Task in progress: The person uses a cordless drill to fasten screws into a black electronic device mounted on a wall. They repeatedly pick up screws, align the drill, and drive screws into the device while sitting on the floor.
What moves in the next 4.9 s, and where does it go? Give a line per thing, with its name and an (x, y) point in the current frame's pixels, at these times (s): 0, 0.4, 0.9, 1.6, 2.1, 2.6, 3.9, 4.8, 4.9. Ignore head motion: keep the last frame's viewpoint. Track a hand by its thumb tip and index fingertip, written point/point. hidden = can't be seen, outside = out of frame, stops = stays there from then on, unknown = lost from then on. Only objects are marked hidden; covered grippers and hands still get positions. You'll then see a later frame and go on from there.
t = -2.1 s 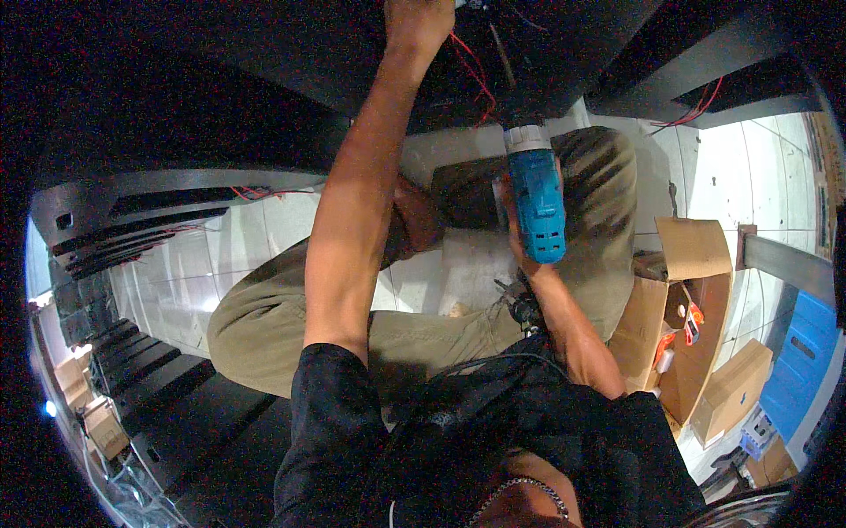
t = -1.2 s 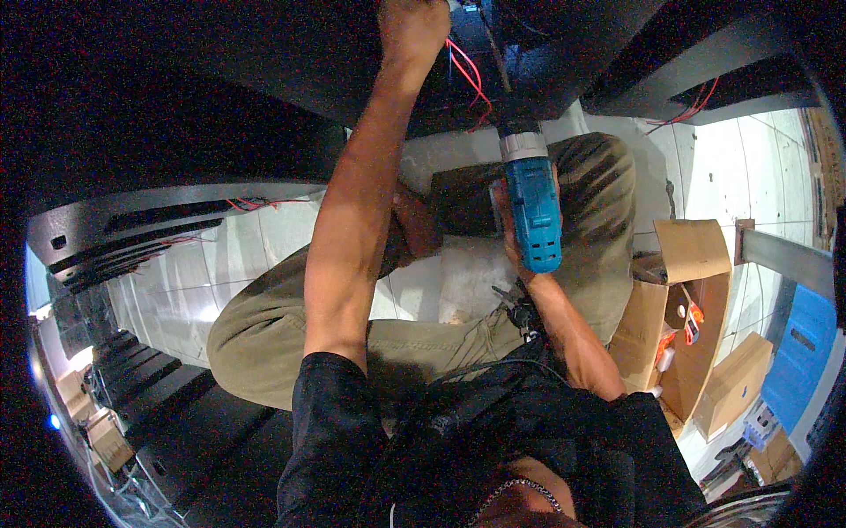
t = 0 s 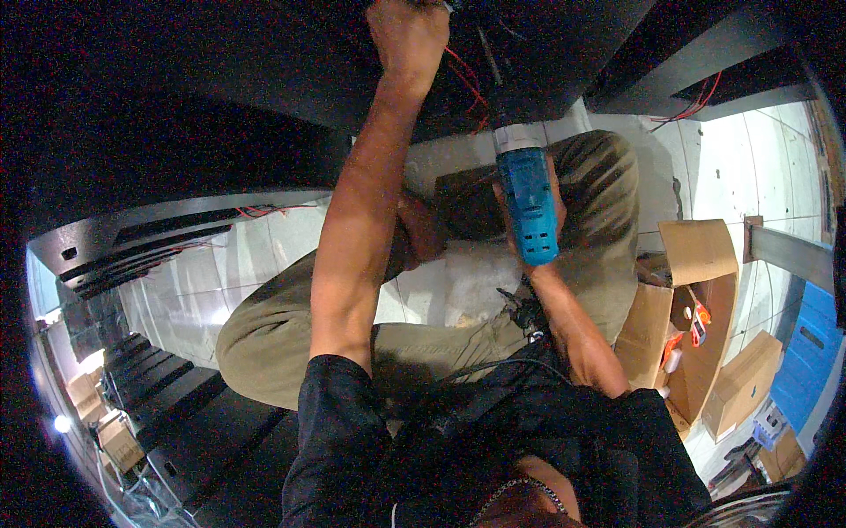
teal cordless drill: (526, 193) (539, 244) (568, 256) (565, 244) (575, 238) (559, 239) (517, 210) stops
left hand: outside (427, 16)/(436, 14) (419, 5)/(436, 6) outside outside/(445, 0) outside outside stops
right hand: (499, 188)/(542, 154) (510, 230)/(538, 198) (519, 249)/(566, 207) (526, 239)/(565, 197) (525, 246)/(561, 202) (530, 229)/(572, 180) (518, 198)/(542, 154) (509, 198)/(539, 154) (502, 198)/(538, 152)

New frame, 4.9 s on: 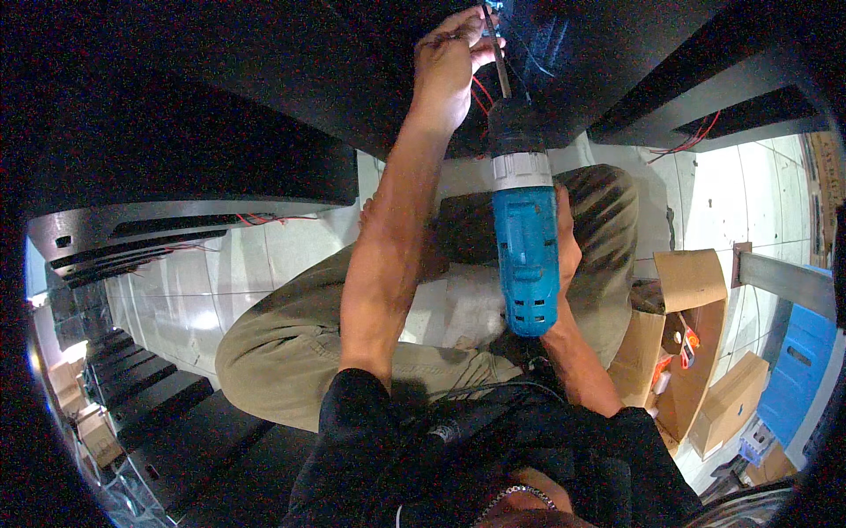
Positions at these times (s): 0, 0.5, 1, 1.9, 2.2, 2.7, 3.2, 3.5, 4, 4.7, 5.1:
teal cordless drill: (526, 235) (521, 221) (528, 232) (612, 301) (671, 308) (718, 298) (723, 343) (717, 320) (730, 313) (736, 295) (738, 286)
open cardboard box: (674, 347) (674, 347) (674, 347) (674, 347) (674, 347) (674, 347) (674, 347) (720, 370) (700, 382) (704, 401) (731, 392)
left hand: (474, 19)/(485, 13) (476, 17)/(486, 9) (468, 27)/(477, 18) outside unknown
right hand: (512, 225)/(550, 183) (520, 214)/(554, 172) (534, 219)/(555, 182) (576, 321)/(581, 291) (644, 329)/(641, 303) (701, 303)/(697, 288) (715, 359)/(714, 332) (748, 395)/(768, 380) (694, 405)/(719, 381) (701, 409)/(697, 396) (720, 404)/(719, 401)

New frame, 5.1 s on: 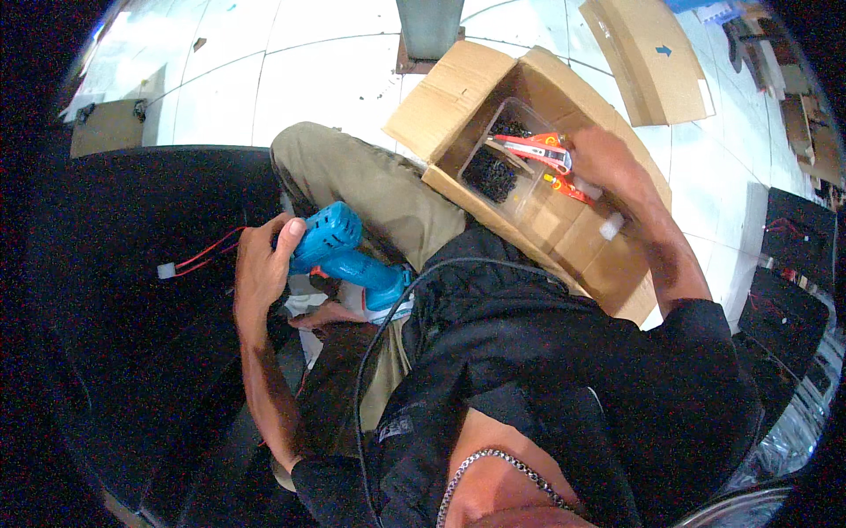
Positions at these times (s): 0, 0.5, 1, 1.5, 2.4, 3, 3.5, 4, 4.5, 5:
teal cordless drill: (330, 242) (330, 254) (328, 257) (283, 296) (279, 382) (326, 449) (344, 460) (324, 477) (309, 472) (313, 460)
clear plastic tub of black screws: (502, 161) (502, 161) (510, 174) (440, 257) (440, 257) (440, 257) (510, 295) (508, 310) (504, 292) (546, 349)
orange utility knife: (538, 152) (519, 154) (530, 207) (532, 382) (532, 382) (532, 382) (532, 382) (532, 382) (527, 354) (600, 431)
left hand: (303, 219)/(295, 230) (300, 231)/(297, 244) (296, 239)/(290, 242) (264, 282)/(265, 298) (289, 402)/(268, 385) (323, 466)/(304, 457) (342, 477)/(320, 473) (320, 493)/(306, 487) (300, 486)/(291, 489) (309, 475)/(279, 461)
right hand: (568, 156)/(569, 148) (535, 163)/(527, 163) (540, 191)/(542, 192) (545, 225)/(554, 181) (530, 208)/(527, 184) (548, 331)/(540, 299) (523, 282)/(516, 231) (518, 351)/(531, 304) (518, 303)/(515, 283) (598, 383)/(595, 360)

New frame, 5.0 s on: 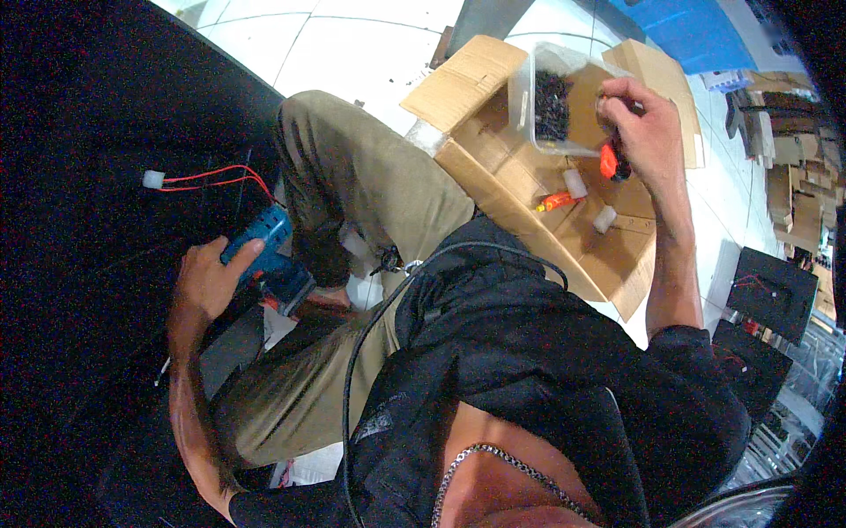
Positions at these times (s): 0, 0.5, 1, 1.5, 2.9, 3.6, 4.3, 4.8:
open cardboard box: (542, 172) (542, 172) (542, 172) (542, 172) (542, 172) (601, 135) (626, 109) (626, 109)
clear plastic tub of black screws: (568, 103) (525, 154) (530, 156) (530, 156) (565, 141) (602, 102) (587, 138) (558, 153)
orange utility knife: (612, 158) (557, 191) (557, 176) (557, 176) (616, 182) (634, 138) (626, 186) (573, 201)
orange glue tube with yellow cap: (555, 202) (555, 202) (555, 202) (576, 173) (608, 113) hidden hidden hidden
left hand: (256, 246)/(220, 244) (260, 257)/(226, 252) (260, 267)/(227, 261) (262, 258)/(227, 254) (256, 260)/(228, 256) (255, 262)/(223, 263) (253, 257)/(224, 260) (254, 252)/(227, 251)
right hand: (604, 102)/(600, 94) (541, 153)/(541, 151) (561, 213)/(560, 205) (592, 181)/(581, 172) (584, 133)/(594, 141) (630, 99)/(629, 113) (626, 134)/(618, 147) (574, 159)/(582, 181)

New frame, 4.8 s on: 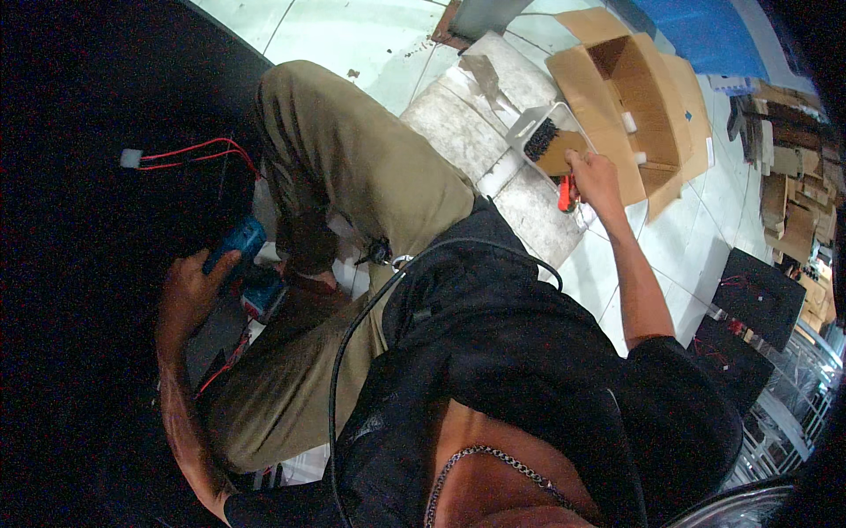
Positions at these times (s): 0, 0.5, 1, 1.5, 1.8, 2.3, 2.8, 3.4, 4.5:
teal cordless drill: (242, 252) (230, 253) (267, 224) (321, 57) outside outside outside outside outside
clear plastic tub of black screws: (553, 143) (532, 120) stops
orange utility knife: (566, 193) (535, 142) stops
left hand: (234, 257)/(203, 255) (224, 256)/(208, 268) (266, 224)/(249, 244) (328, 56)/(275, 98) (478, 5)/outside (538, 128)/(535, 125) (538, 111)/(532, 112) (150, 9)/outside unknown
right hand: (569, 150)/(575, 172) (523, 154)/(552, 88) (532, 156)/(560, 102) (413, 105)/(358, 39) outside outside outside (501, 8)/(458, 1) (464, 19)/(410, 4)

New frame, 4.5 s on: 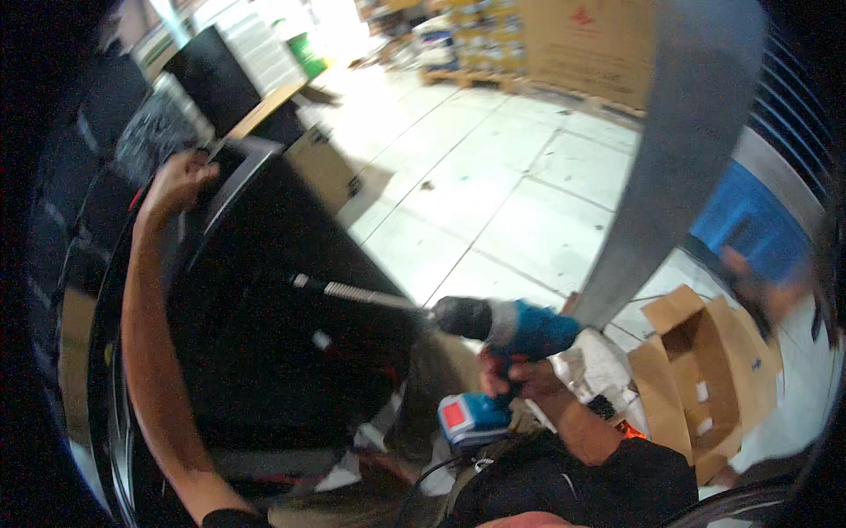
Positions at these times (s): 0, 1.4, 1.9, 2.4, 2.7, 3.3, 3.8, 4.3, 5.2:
teal cordless drill: (518, 337) (530, 358) (525, 362) (491, 384) (470, 401) (473, 407) (444, 401) (428, 396) (433, 397)
small circuit board with wires: (208, 158) (233, 302) (321, 354) (315, 329) (323, 326) (327, 331) (331, 325) stops
small black screw: (291, 279) (372, 287) (374, 297) (346, 313) (349, 320) (343, 333) hidden hidden hidden
left hand: (214, 167)/(207, 167) (199, 314)/(210, 290) (332, 363)/(320, 349) (302, 325)/(302, 314) (306, 320)/(305, 308) (305, 330)/(303, 318) (308, 321)/(309, 312) (312, 313)/(311, 304) (315, 312)/(316, 305)
right hand: (512, 375)/(480, 352) (527, 380)/(510, 371) (522, 386)/(508, 376) (478, 410)/(467, 389) (458, 421)/(444, 410) (455, 431)/(446, 419) (422, 422)/(419, 403) (407, 416)/(402, 401) (408, 421)/(405, 410)

